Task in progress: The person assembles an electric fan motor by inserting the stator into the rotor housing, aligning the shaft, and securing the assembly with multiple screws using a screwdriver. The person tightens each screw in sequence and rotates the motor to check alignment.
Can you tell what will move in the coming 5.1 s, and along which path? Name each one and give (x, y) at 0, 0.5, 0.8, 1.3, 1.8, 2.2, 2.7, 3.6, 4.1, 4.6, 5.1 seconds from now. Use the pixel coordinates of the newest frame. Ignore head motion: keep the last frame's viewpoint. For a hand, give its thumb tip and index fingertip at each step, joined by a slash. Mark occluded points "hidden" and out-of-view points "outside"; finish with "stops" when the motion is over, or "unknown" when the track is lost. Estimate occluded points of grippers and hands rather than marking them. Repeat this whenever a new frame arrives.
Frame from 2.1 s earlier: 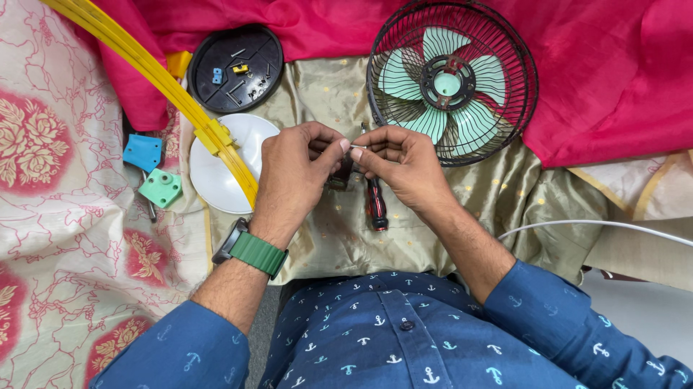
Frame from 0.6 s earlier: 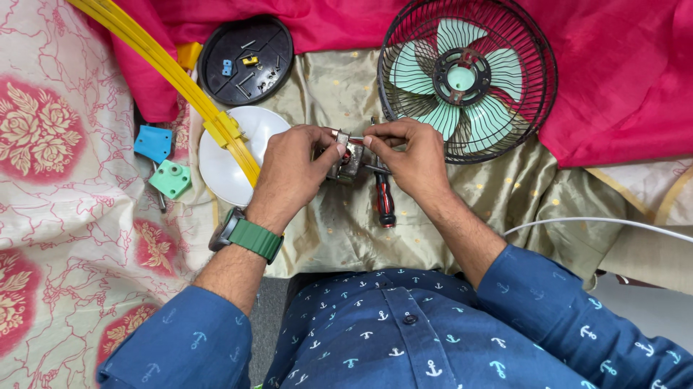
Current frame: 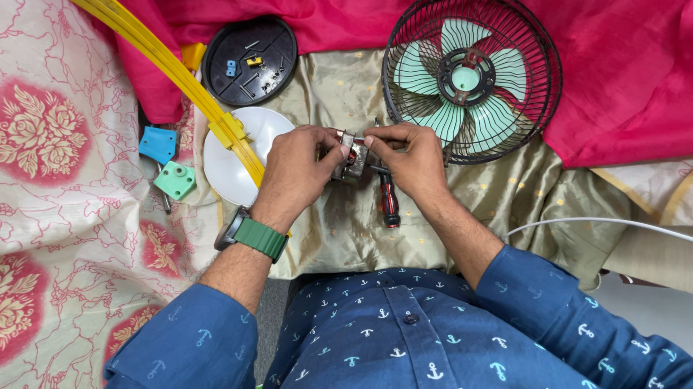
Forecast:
long silver screw: (357, 138) (360, 140) (361, 137) (361, 138) (361, 136) (361, 137) (361, 138) (361, 137) (349, 131) stops
left hand: (345, 151)/(337, 153) (346, 152)/(338, 153) (347, 151)/(339, 154) (350, 150)/(339, 156) (352, 153)/(342, 158) (354, 153)/(345, 157) (354, 155)/(344, 159) (359, 155)/(348, 157) (347, 145)/(340, 146) (327, 129)/(331, 120) (334, 132)/(337, 122)
right hand: (368, 143)/(370, 132) (373, 138)/(370, 126) (375, 134)/(372, 125) (375, 132)/(374, 123) (379, 131)/(375, 122) (380, 133)/(376, 125) (381, 130)/(374, 123) (377, 134)/(371, 123) (371, 135)/(366, 125) (356, 152)/(354, 129) (355, 152)/(353, 131)

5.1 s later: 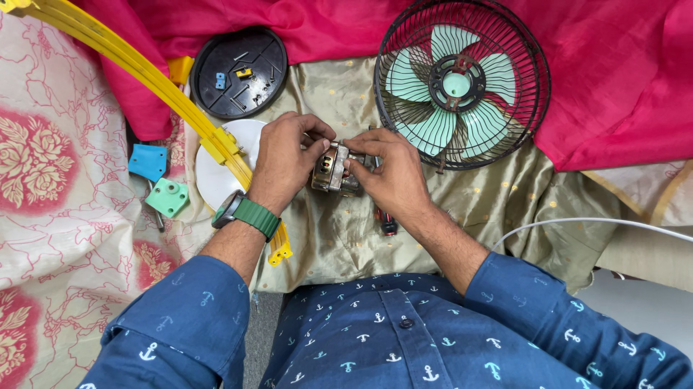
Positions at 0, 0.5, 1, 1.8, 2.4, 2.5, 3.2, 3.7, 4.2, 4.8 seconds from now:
metal fan motor with shaft: (334, 169) (338, 169) (338, 171) (337, 170) (338, 169) (338, 170) (338, 170) (338, 169) (339, 168) (346, 158)
red and black screwdriver: (383, 214) (383, 214) (383, 214) (383, 214) (383, 214) (383, 214) (383, 214) (383, 214) (383, 214) (381, 191)
left hand: (326, 143)/(328, 133) (327, 146)/(331, 135) (324, 147)/(327, 137) (324, 147)/(330, 139) (326, 154)/(327, 143) (326, 155)/(327, 144) (324, 154)/(328, 137) (319, 155)/(327, 133) (334, 158)/(316, 117) (359, 181)/(315, 128)
right hand: (348, 163)/(345, 142) (353, 161)/(346, 141) (353, 161)/(345, 143) (353, 161)/(345, 143) (354, 161)/(347, 143) (354, 161)/(347, 143) (353, 161)/(346, 143) (354, 160)/(347, 143) (354, 161)/(347, 142) (381, 173)/(378, 152)

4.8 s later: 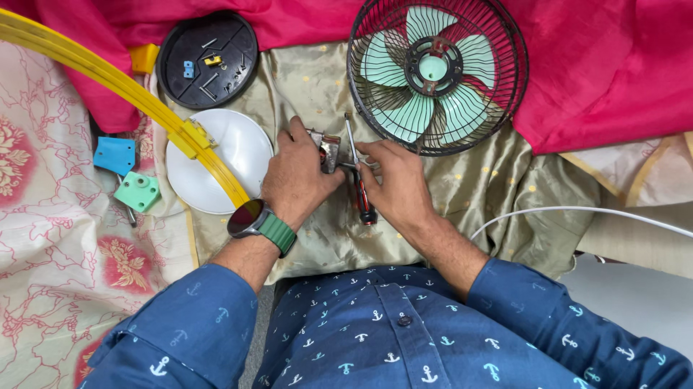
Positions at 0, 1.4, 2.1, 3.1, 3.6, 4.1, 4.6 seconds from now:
metal fan motor with shaft: (326, 152) (301, 131) (304, 137) stops
red and black screwdriver: (361, 186) (378, 170) (362, 173) (364, 173) (361, 169) stops
left hand: (341, 176)/(293, 123) (312, 139)/(274, 107) (309, 162)/(291, 97) (311, 162)/(297, 113) (311, 160)/(299, 111) (310, 157)/(296, 108) (311, 160)/(300, 115)
right hand: (362, 167)/(358, 146) (377, 150)/(366, 134) (356, 185)/(351, 154) (363, 184)/(363, 162) (357, 185)/(370, 157) (365, 169)/(369, 166) (370, 173)/(369, 177)

